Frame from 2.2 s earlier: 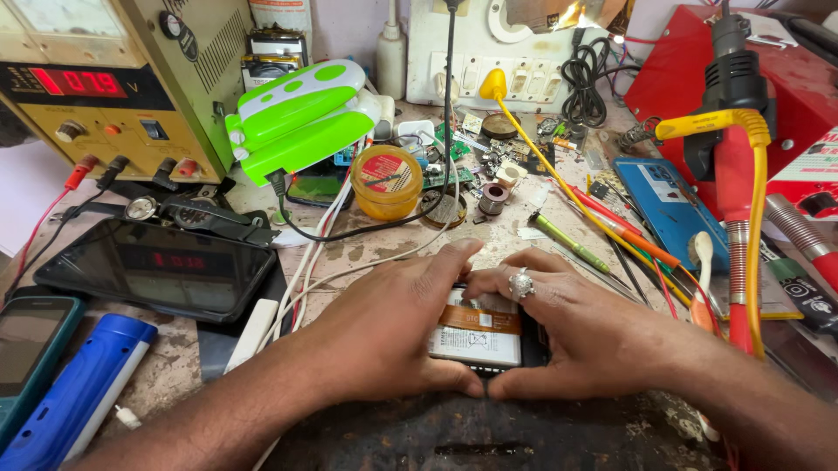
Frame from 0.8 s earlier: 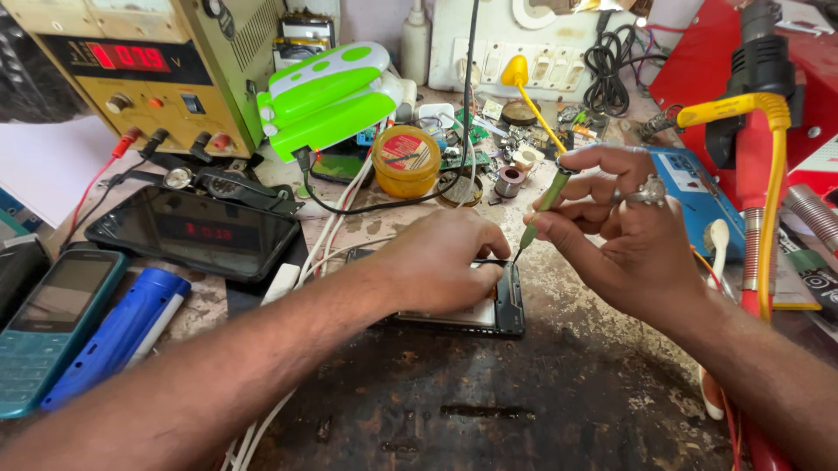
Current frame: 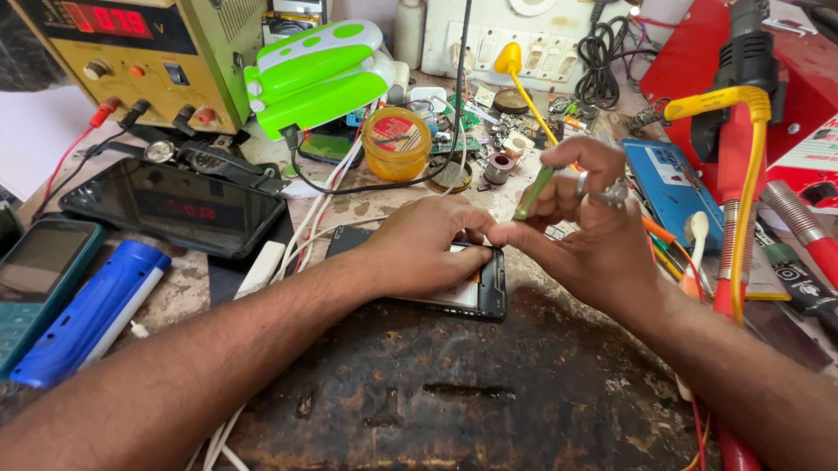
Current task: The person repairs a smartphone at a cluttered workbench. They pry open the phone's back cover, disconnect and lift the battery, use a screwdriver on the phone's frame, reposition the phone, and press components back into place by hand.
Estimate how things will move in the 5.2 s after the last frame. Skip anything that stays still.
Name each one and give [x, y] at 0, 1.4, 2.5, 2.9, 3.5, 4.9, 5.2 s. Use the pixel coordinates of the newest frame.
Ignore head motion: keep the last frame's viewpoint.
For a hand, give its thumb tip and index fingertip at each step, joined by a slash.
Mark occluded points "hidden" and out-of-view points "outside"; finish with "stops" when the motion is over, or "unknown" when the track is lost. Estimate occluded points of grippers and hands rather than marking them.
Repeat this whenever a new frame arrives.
green precision screwdriver: [530, 196] [531, 184] [523, 184] [585, 146] [532, 184] [520, 204] [492, 202]
left hand: [488, 259]/[491, 240] [499, 250]/[493, 242] [501, 254]/[489, 244] [503, 248]/[489, 244] [479, 232]/[494, 226] [484, 274]/[487, 255] [479, 264]/[483, 258]
right hand: [505, 232]/[553, 165] [509, 211]/[549, 146] [513, 224]/[548, 145] [572, 160]/[636, 93] [529, 209]/[572, 136] [520, 234]/[528, 219] [500, 227]/[496, 220]

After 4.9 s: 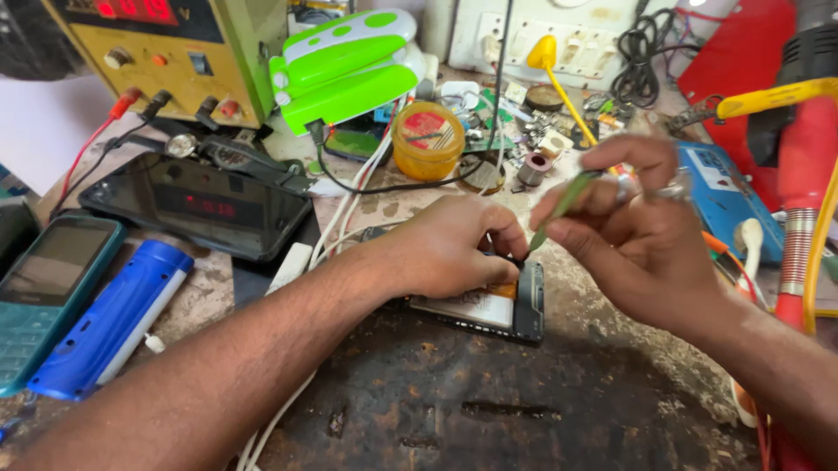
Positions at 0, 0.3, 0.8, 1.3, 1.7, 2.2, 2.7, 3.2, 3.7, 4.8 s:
opened smartphone with exposed battery: [475, 302] [471, 306] [477, 315] [482, 316] [485, 314] [477, 311] [491, 305] [491, 279] stops
green precision screwdriver: [560, 209] [531, 207] [557, 217] [561, 215] [556, 202] [572, 189] [592, 188] [558, 239] [554, 259] [546, 251]
left hand: [513, 281]/[515, 261] [507, 270]/[511, 263] [519, 277]/[511, 265] [519, 279]/[512, 266] [523, 273]/[515, 263] [508, 250]/[503, 250] [515, 350]/[497, 278] [502, 340]/[509, 257] [498, 335]/[512, 282] [499, 327]/[508, 303]
right hand: [554, 239]/[563, 224] [534, 232]/[529, 224] [546, 250]/[566, 187] [543, 254]/[577, 177] [541, 250]/[556, 188] [554, 217]/[610, 135] [582, 216]/[635, 125] [556, 273]/[587, 191] [540, 306]/[579, 228] [541, 297]/[561, 230]

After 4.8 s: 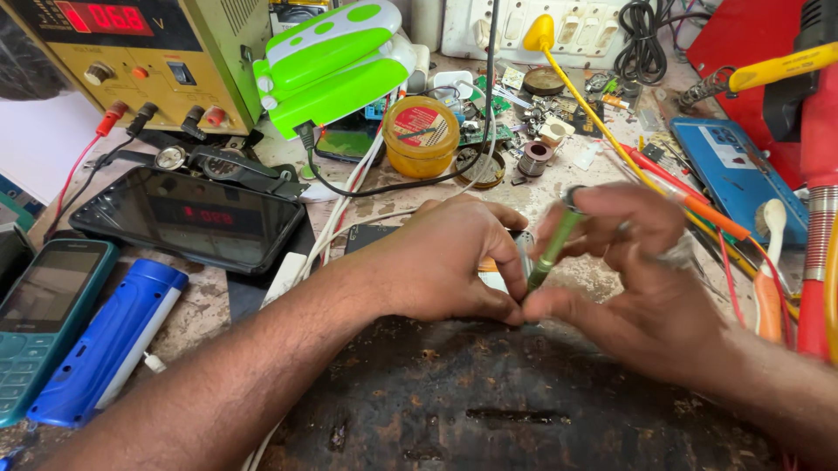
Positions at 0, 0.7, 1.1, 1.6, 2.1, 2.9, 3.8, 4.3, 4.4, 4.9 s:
green precision screwdriver: [553, 245] [568, 249] [646, 174] [604, 197] [595, 232] [605, 244] [584, 260] [599, 254] [594, 254] [603, 258]
small black plastic phone board cover: hidden hidden [526, 277] [526, 277] [527, 296] [525, 300] [528, 305] [525, 294] [524, 294] hidden
left hand: [507, 326]/[516, 300] [507, 321]/[506, 307] [520, 261]/[511, 254] [489, 213]/[485, 214] [522, 335]/[531, 290] [519, 339]/[528, 293] [520, 339]/[529, 296] [522, 338]/[534, 302] [521, 334]/[532, 302] [513, 316]/[529, 306]
right hand: [549, 292]/[567, 223] [562, 289]/[596, 215] [617, 207]/[698, 119] [575, 225]/[629, 144] [574, 265]/[615, 178] [550, 296]/[633, 209] [564, 307]/[571, 241] [593, 275]/[625, 213] [599, 263]/[621, 211] [594, 282]/[616, 233]

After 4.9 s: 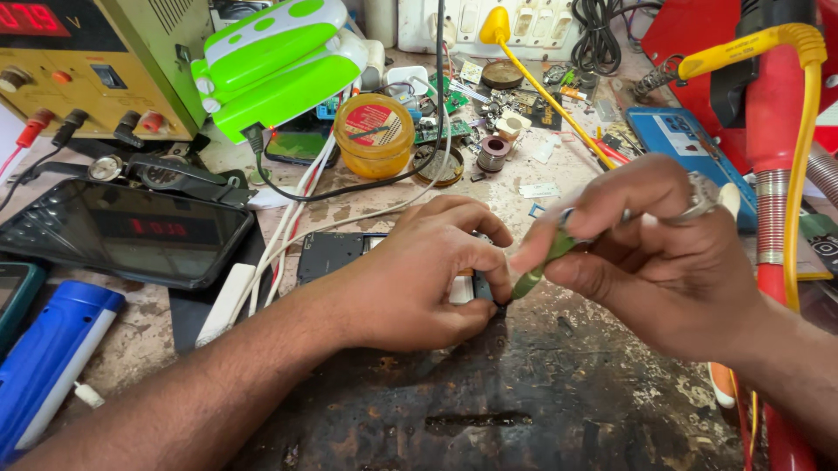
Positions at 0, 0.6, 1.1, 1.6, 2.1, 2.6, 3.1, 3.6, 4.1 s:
opened smartphone with exposed battery: [461, 287] [471, 293] [445, 283] [450, 286] [450, 276] [455, 278] [449, 284] [444, 302] [462, 266]
green precision screwdriver: [546, 259] [559, 228] [595, 183] [543, 264] [543, 264] [543, 264] [543, 264] [520, 250] [575, 181]
black metal tweezers: hidden hidden hidden [628, 214] [611, 177] [596, 188] [618, 164] [541, 221] [597, 174]
small black plastic phone board cover: hidden hidden [483, 275] [484, 276] [485, 277] [488, 278] [489, 281] [480, 301] [495, 264]
left hand: [482, 315]/[497, 303] [494, 320]/[486, 310] [461, 231]/[453, 228] [471, 247]/[463, 230] [479, 283]/[463, 234] [493, 343]/[470, 234] [457, 329]/[463, 252] [438, 348]/[443, 284] [470, 291]/[449, 259]
right hand: [557, 277]/[575, 227] [575, 227]/[591, 168] [573, 197]/[567, 164] [606, 176]/[609, 161] [619, 222]/[649, 205] [614, 221]/[620, 194] [614, 170]/[592, 175] [525, 256]/[541, 226] [585, 198]/[599, 184]

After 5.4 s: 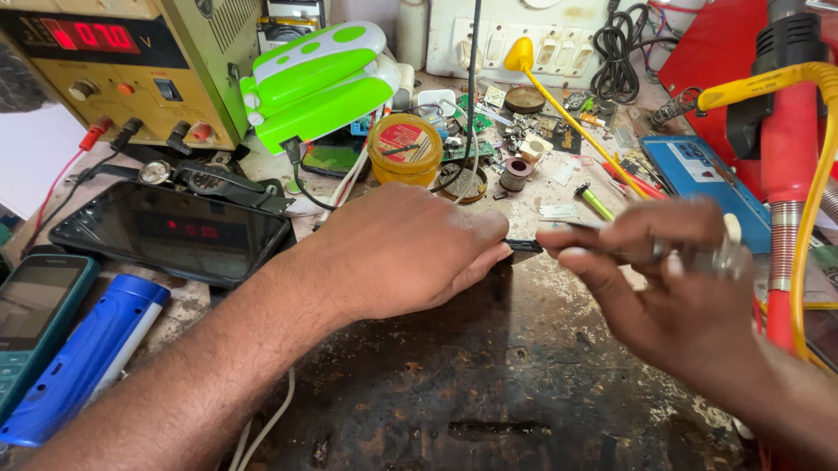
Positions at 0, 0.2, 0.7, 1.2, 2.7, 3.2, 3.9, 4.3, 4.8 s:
opened smartphone with exposed battery: [516, 246] [516, 245] [505, 288] [493, 301] [360, 280] [439, 292] [454, 312] [463, 313] [460, 306]
black metal tweezers: [596, 234] [607, 318] [625, 179] [594, 191] [615, 218] stops
small black plastic phone board cover: [524, 245] [522, 229] stops
orange and white toothbrush: [732, 232] [732, 232] [732, 232] [732, 232] [732, 232] [732, 232] [732, 232] [732, 232] [735, 317]
left hand: [501, 260]/[465, 245] [500, 262]/[466, 247] [488, 322]/[457, 295] [481, 325]/[452, 296] [487, 282]/[488, 273] [482, 276]/[471, 273] [484, 274]/[482, 264] [471, 277]/[481, 272] [471, 307]/[502, 274]
right hand: [567, 264]/[607, 233] [545, 278]/[572, 272] [578, 214]/[613, 171] [605, 240]/[637, 236] [481, 370]/[512, 269] [487, 369]/[510, 264] [562, 254]/[559, 229] [720, 207]/[727, 197] [701, 195]/[705, 187]

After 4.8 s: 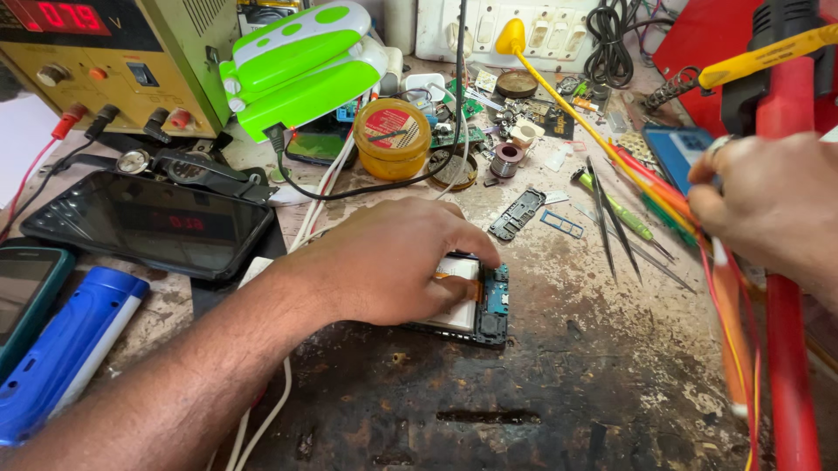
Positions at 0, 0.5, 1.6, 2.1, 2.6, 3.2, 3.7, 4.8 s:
opened smartphone with exposed battery: [452, 296] [459, 301] [459, 305] [459, 305] [458, 296] [456, 301] [456, 304] [466, 310]
orange and white toothbrush: [728, 304] hidden [658, 258] [649, 250] [648, 253] [707, 268] [556, 257] [681, 265]
left hand: [463, 297]/[494, 263] [456, 332]/[482, 273] [449, 353]/[465, 272] [445, 351]/[462, 272] [450, 349]/[456, 241] [444, 356]/[480, 268] [446, 358]/[479, 281] [450, 358]/[473, 283]
right hand: [696, 181]/[700, 173] [579, 218]/[580, 216] [525, 270]/[502, 258] [513, 280]/[501, 270] [509, 271]/[501, 262] [547, 225]/[540, 212] [524, 270]/[510, 254] [526, 273]/[505, 260]

